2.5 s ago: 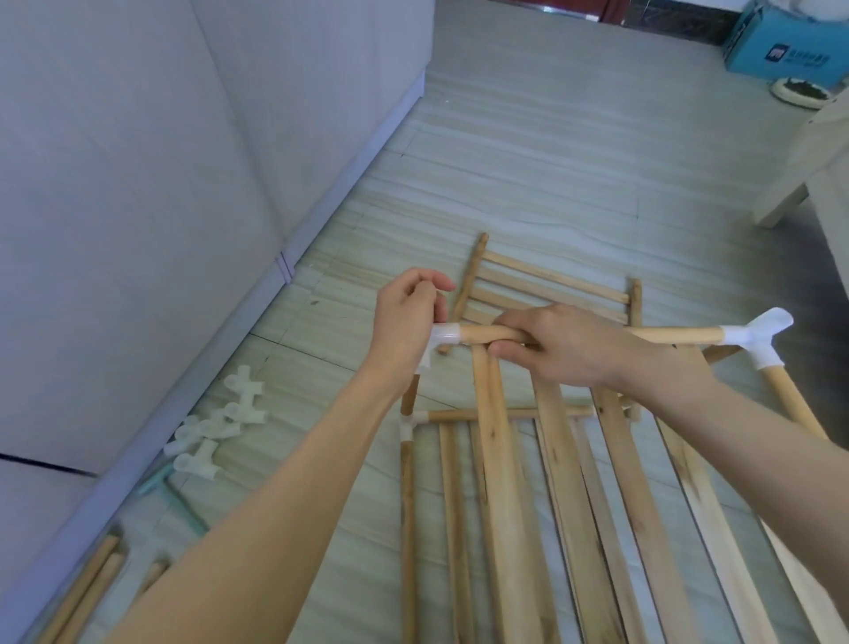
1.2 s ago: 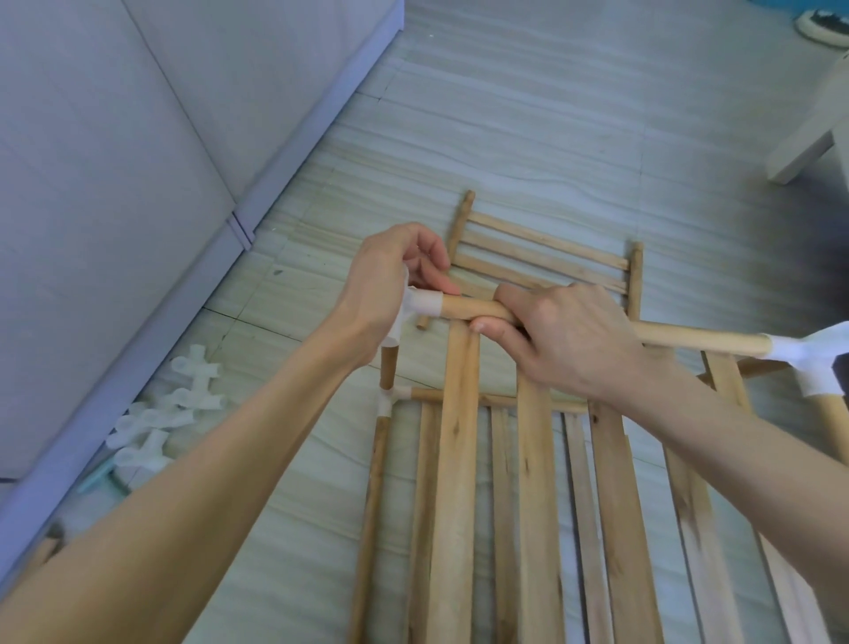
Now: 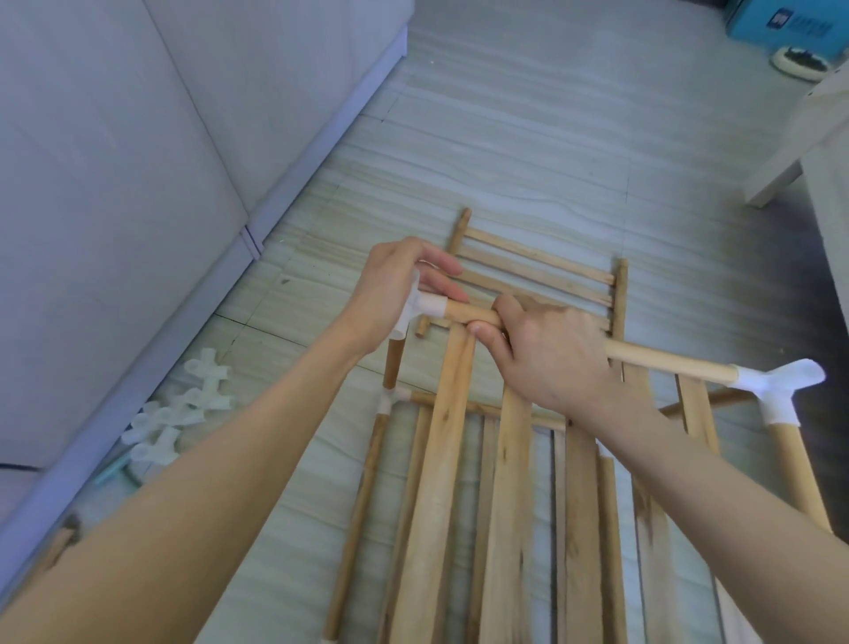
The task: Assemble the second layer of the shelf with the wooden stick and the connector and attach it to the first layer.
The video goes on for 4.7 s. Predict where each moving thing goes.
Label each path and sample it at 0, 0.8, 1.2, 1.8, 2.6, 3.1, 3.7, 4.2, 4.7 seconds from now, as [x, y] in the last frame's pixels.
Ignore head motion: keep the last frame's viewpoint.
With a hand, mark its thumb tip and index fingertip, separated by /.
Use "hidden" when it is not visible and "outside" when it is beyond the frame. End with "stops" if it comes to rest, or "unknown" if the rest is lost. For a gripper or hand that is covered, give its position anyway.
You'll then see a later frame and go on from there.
slatted wooden shelf frame: [564, 511] [575, 520] [575, 520] [575, 520] [556, 526] [556, 536] [561, 535] [556, 543] [549, 553]
wooden stick: hidden outside outside outside outside outside outside outside [291, 588]
left hand: [422, 251]/[460, 275] [176, 498]/[199, 479] [160, 571]/[151, 559] [161, 573]/[126, 521] [338, 420]/[355, 435] [350, 403]/[374, 419] [351, 408]/[378, 426] [368, 371]/[395, 393] [377, 351]/[402, 376]
right hand: [472, 322]/[507, 330] [301, 501]/[310, 440] [282, 506]/[291, 473] [227, 544]/[254, 523] [441, 318]/[448, 283] [413, 308]/[404, 289] [428, 316]/[407, 286] [439, 320]/[410, 284] [442, 318]/[425, 275]

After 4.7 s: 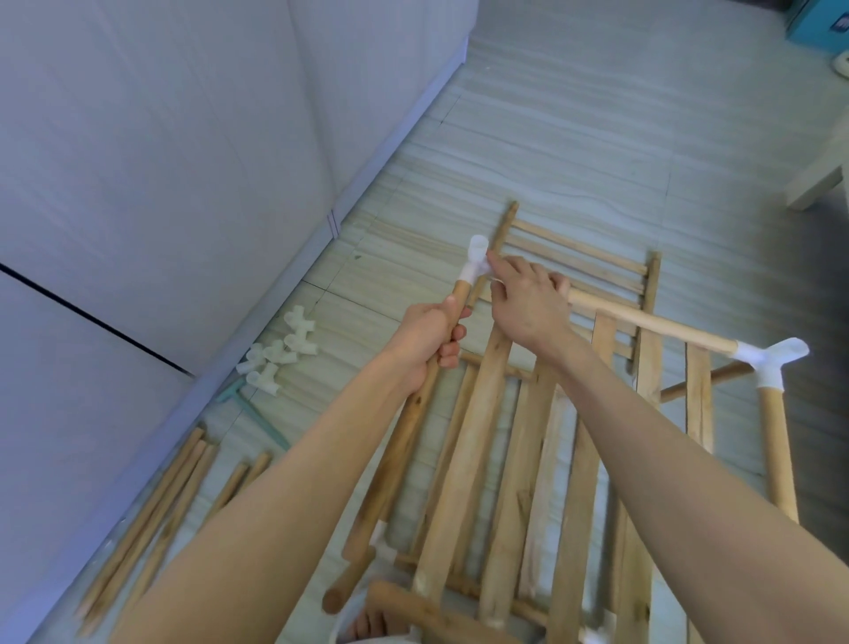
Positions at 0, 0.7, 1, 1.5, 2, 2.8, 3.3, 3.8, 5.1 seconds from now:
slatted wooden shelf frame: [570, 471] [573, 455] [583, 457] [578, 454] [589, 596] stops
wooden stick: [409, 418] [409, 398] stops
white plastic connector: [263, 378] [263, 378] [264, 372] [288, 367] [305, 438] [299, 613] [294, 568] [329, 565] [325, 590]
left hand: [452, 297]/[469, 315] [314, 377]/[308, 360] [278, 391]/[264, 371] [310, 370]/[297, 359] [310, 444]/[306, 429] [319, 605]/[313, 556] [313, 573]/[291, 556] [339, 579]/[326, 549] [317, 596]/[325, 574]
right hand: [499, 278]/[487, 246] [451, 335]/[456, 327] [450, 337]/[456, 331] [454, 342]/[463, 328] [332, 454]/[329, 434] [310, 589]/[334, 586] [362, 579]/[361, 549] [396, 568]/[389, 537] [390, 504]/[342, 463]

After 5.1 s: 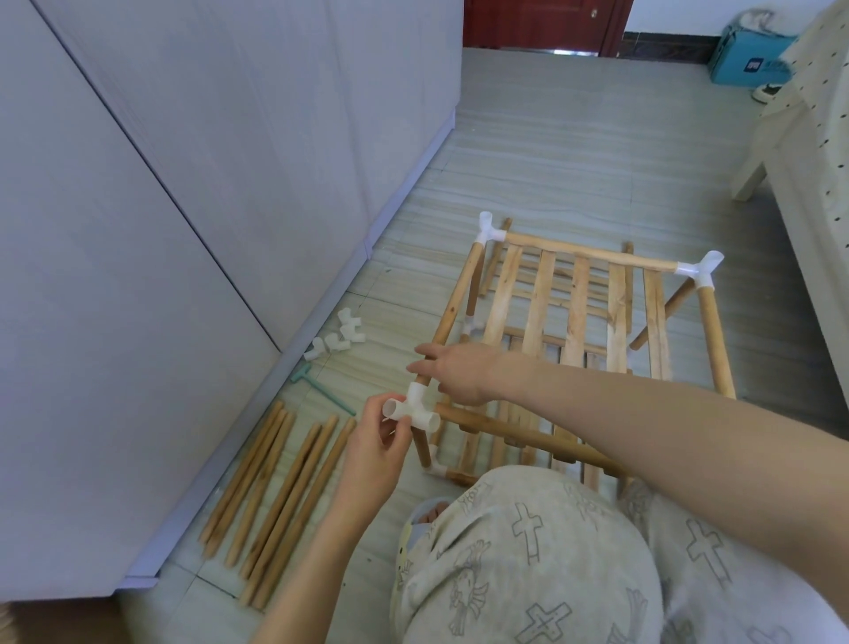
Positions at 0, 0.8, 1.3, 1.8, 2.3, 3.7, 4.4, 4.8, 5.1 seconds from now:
slatted wooden shelf frame: [570, 345] [570, 345] [570, 345] [570, 345] [587, 352] [594, 355] [596, 342] [591, 332] [583, 325]
wooden stick: [452, 308] [450, 313] [448, 317] [452, 319] [472, 330] [472, 330] [472, 330] [474, 298] [469, 290]
white plastic connector: [413, 409] [414, 412] [421, 407] [423, 409] [439, 424] [449, 430] [445, 396] [443, 389] [448, 386]
left hand: [407, 416]/[410, 403] [408, 418]/[411, 408] [413, 411]/[415, 403] [424, 420]/[424, 398] [455, 444]/[447, 399] [465, 452]/[459, 394] [431, 380]/[439, 379] [424, 365]/[433, 358] [426, 337]/[431, 336]
right hand: [445, 379]/[408, 362] [431, 369]/[421, 364] [444, 371]/[416, 358] [448, 371]/[441, 362] [481, 433]/[475, 433] [481, 440]/[474, 428] [473, 395]/[471, 396] [465, 304]/[470, 320] [457, 294]/[456, 302]

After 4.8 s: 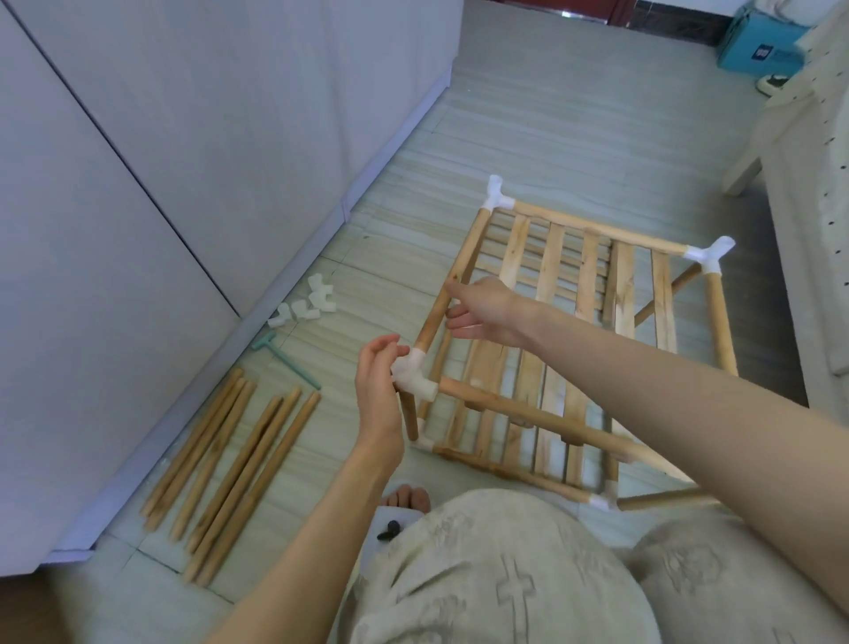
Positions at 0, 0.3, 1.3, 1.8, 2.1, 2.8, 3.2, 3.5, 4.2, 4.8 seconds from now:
slatted wooden shelf frame: [577, 325] [581, 326] [584, 328] [588, 331] [591, 327] [591, 330] [594, 332] [592, 331] [585, 333] [564, 328]
wooden stick: [454, 279] [449, 268] [453, 270] [462, 287] [462, 287] [471, 284] [477, 281] [476, 279] stops
white plastic connector: [413, 374] [418, 372] [426, 375] [434, 392] [441, 395] [444, 389] [453, 393] [451, 394] [446, 397] [442, 382]
left hand: [393, 347]/[404, 339] [399, 316]/[404, 315] [392, 324]/[414, 315] [441, 403]/[445, 379] [450, 406]/[445, 383] [434, 320]/[462, 329] [476, 338]/[482, 345] [477, 336]/[479, 346] [461, 303]/[473, 329] [444, 325]/[456, 336]
right hand: [443, 283]/[448, 300] [436, 270]/[435, 279] [437, 298]/[430, 311] [476, 418]/[465, 386] [479, 405]/[481, 403] [518, 415]/[526, 410] [511, 406]/[526, 412] [506, 407]/[518, 413] [509, 408]/[523, 415] [648, 376]/[653, 367]

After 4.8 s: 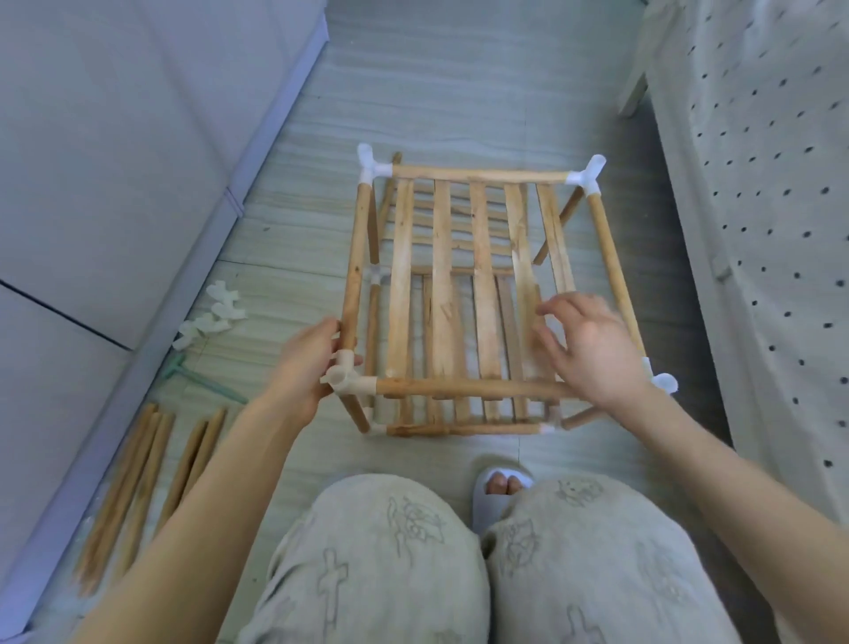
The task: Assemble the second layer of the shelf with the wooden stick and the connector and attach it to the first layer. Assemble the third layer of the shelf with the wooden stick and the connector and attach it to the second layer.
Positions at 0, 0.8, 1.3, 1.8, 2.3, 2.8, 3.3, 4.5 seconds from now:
wooden stick: [356, 266] [358, 246] [366, 228] stops
white plastic connector: [346, 377] [349, 366] [349, 342] stops
bundle of wooden sticks: [117, 494] [117, 494] [117, 494] [117, 494] [117, 494] [123, 476] [136, 478] [424, 244]
wooden stick: hidden hidden hidden hidden hidden hidden [142, 476] [528, 265]
wooden stick: hidden hidden hidden hidden hidden hidden [161, 492] [449, 242]
left hand: [334, 319]/[353, 326] [343, 305]/[336, 278] [344, 281]/[351, 262] [278, 369]/[290, 355] [162, 483]/[121, 470] [187, 481]/[128, 457] [177, 484]/[148, 465] [464, 186]/[465, 176]
right hand: [539, 328]/[544, 316] [625, 325]/[609, 349] [580, 330]/[587, 327] [352, 292]/[356, 269] [252, 421]/[251, 397] [302, 453]/[292, 427] [301, 453]/[296, 432] [516, 302]/[523, 301]

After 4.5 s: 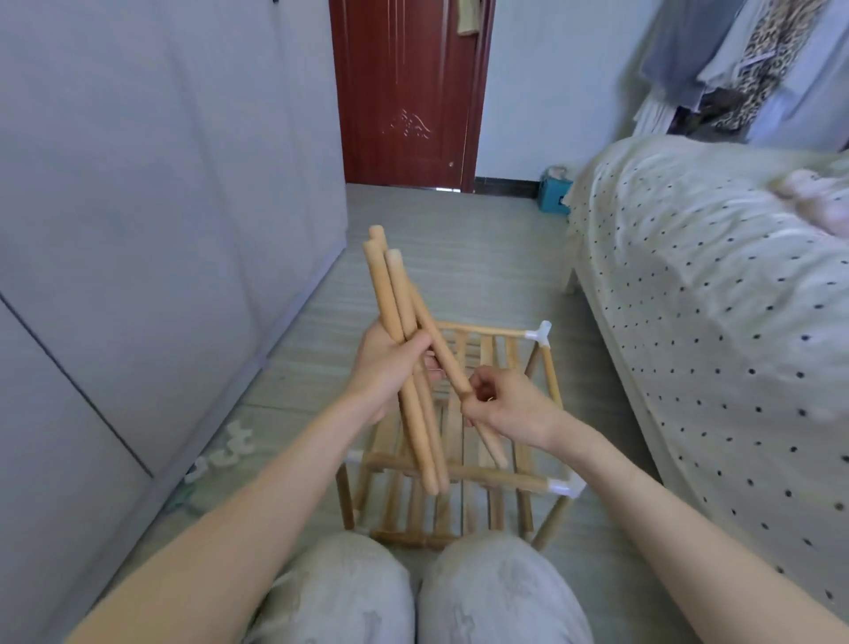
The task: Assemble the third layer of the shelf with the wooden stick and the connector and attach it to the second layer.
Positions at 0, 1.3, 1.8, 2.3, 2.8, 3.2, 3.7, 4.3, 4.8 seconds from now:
slatted wooden shelf frame: [462, 418] [462, 418] [462, 418] [462, 418] [462, 418] [462, 418] [462, 418] [516, 399] [507, 406]
bundle of wooden sticks: [402, 365] [418, 368] [428, 376] [402, 357] [241, 368] [232, 369] [229, 372] [334, 375] [378, 426]
wooden stick: [458, 376] [623, 408] [619, 406] [626, 404] stops
wooden stick: [419, 369] [436, 375] [444, 370] [427, 360] [362, 345] [341, 361] [334, 369] [556, 417] [577, 434]
left hand: [426, 338]/[428, 333] [440, 343]/[436, 330] [457, 353]/[453, 338] [434, 350]/[432, 329] [278, 347]/[269, 341] [265, 350]/[259, 347] [256, 352]/[252, 349] [356, 356]/[357, 350] [394, 420]/[405, 412]
right hand: [461, 405]/[465, 404] [580, 455]/[582, 452] [582, 452]/[585, 473] [418, 415]/[417, 409] [345, 387]/[345, 382] [332, 401]/[337, 399] [324, 412]/[330, 407] [525, 456]/[525, 462] [523, 436]/[540, 485]

